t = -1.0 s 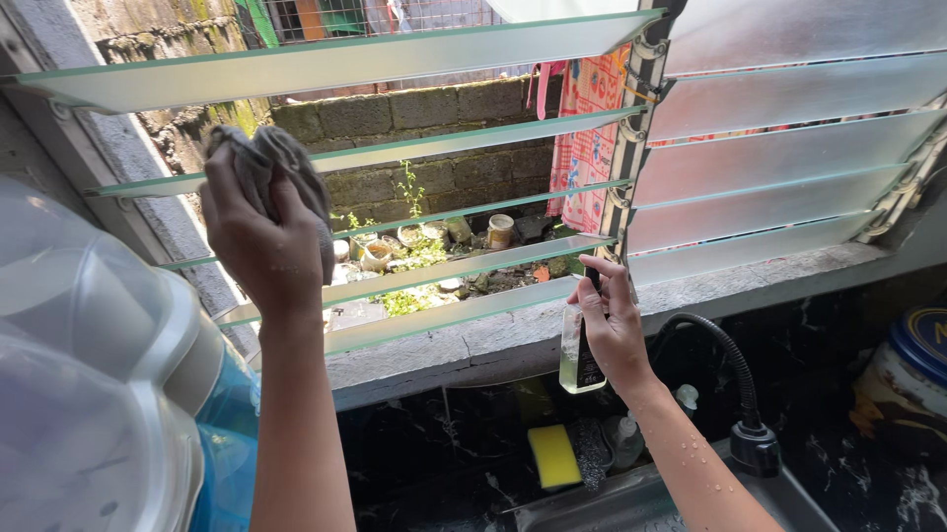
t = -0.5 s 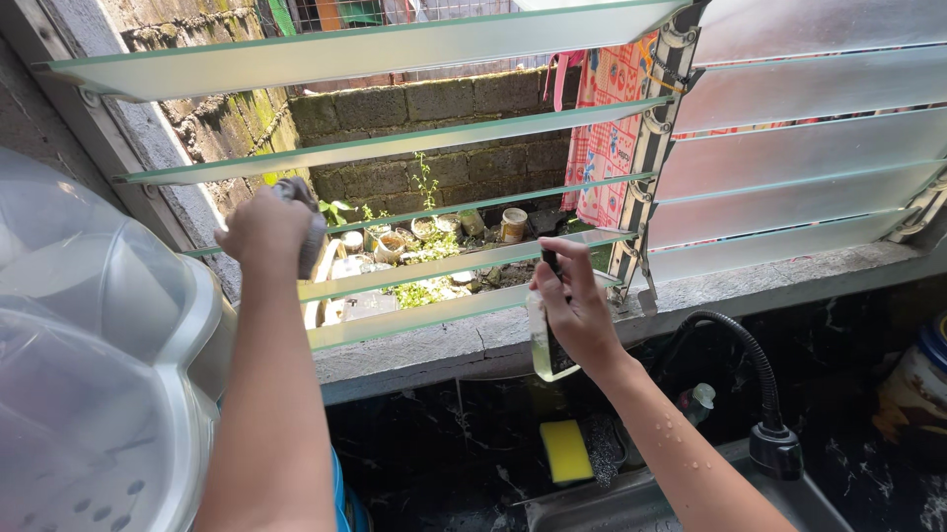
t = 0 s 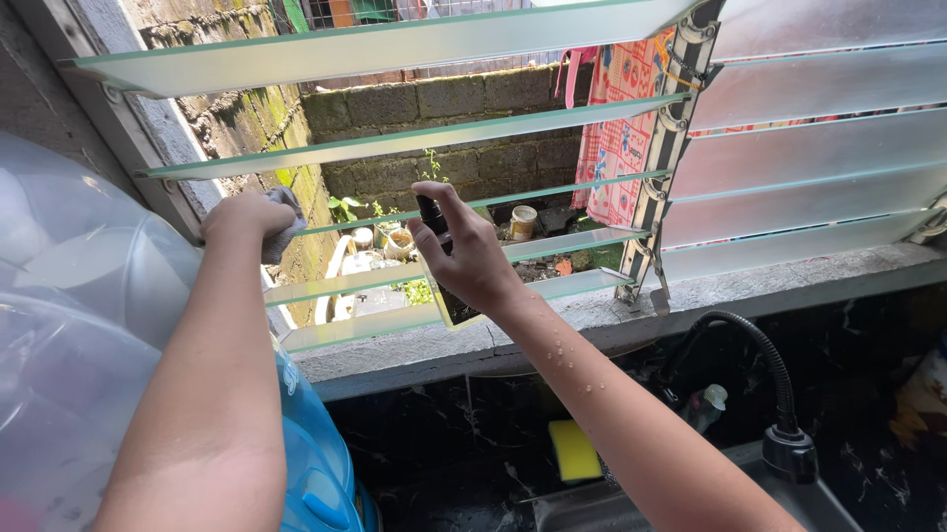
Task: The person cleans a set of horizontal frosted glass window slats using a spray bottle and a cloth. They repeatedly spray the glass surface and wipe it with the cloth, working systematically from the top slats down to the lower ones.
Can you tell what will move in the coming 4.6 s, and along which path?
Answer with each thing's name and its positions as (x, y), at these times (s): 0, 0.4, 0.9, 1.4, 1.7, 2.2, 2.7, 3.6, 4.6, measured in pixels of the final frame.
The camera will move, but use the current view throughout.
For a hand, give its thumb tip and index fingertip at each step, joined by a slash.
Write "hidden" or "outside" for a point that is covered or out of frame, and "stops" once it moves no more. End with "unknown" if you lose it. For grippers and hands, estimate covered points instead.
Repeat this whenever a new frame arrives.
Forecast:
gray cleaning cloth: (281, 219) (374, 210) (389, 213) (285, 213) (290, 219) (288, 221) (430, 198) (634, 168) (396, 206)
clear spray bottle with black nozzle: (448, 269) (463, 280) (462, 274) (422, 281) (400, 272) (439, 266) (552, 253) (729, 315) (628, 314)
left hand: (290, 221)/(250, 198) (377, 218)/(371, 231) (398, 212)/(387, 233) (288, 214)/(271, 216) (283, 211)/(265, 213) (289, 228)/(274, 228) (434, 206)/(425, 222) (646, 170)/(625, 178) (405, 218)/(397, 224)
right hand: (410, 225)/(416, 193) (429, 230)/(429, 202) (433, 224)/(435, 200) (381, 228)/(389, 221) (363, 213)/(373, 202) (404, 207)/(416, 201) (529, 183)/(541, 182) (747, 245)/(754, 235) (618, 259)/(624, 238)

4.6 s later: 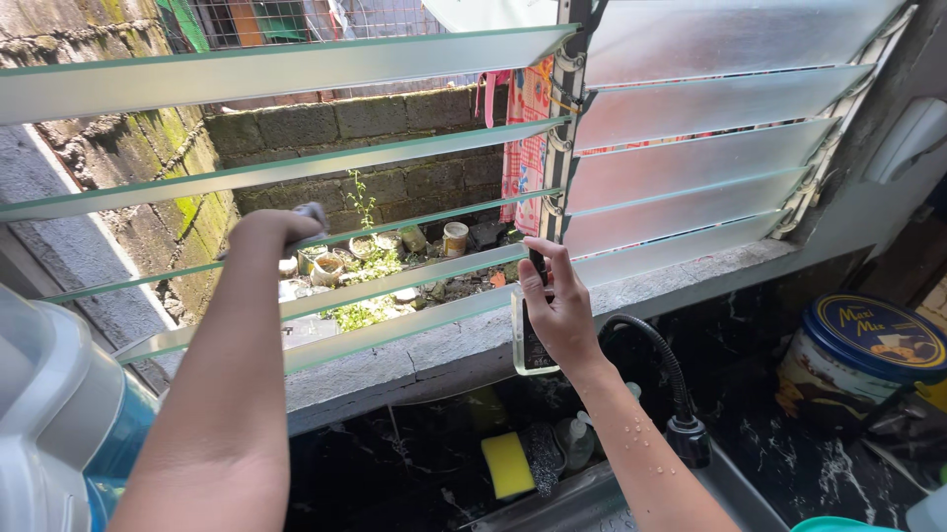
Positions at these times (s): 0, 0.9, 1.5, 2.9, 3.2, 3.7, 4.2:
gray cleaning cloth: (308, 220) (267, 239) (183, 251) (545, 182) (531, 200) (554, 191) (538, 198)
clear spray bottle with black nozzle: (534, 318) (458, 286) (461, 288) (610, 309) stops
left hand: (317, 233)/(310, 239) (283, 247)/(289, 247) (190, 256)/(184, 262) (563, 186)/(544, 173) (548, 175)/(545, 169) (576, 200)/(546, 163) (558, 204)/(551, 172)
right hand: (521, 265)/(527, 244) (435, 243)/(439, 210) (442, 243)/(446, 211) (599, 262)/(605, 235) (608, 260)/(614, 233) stops

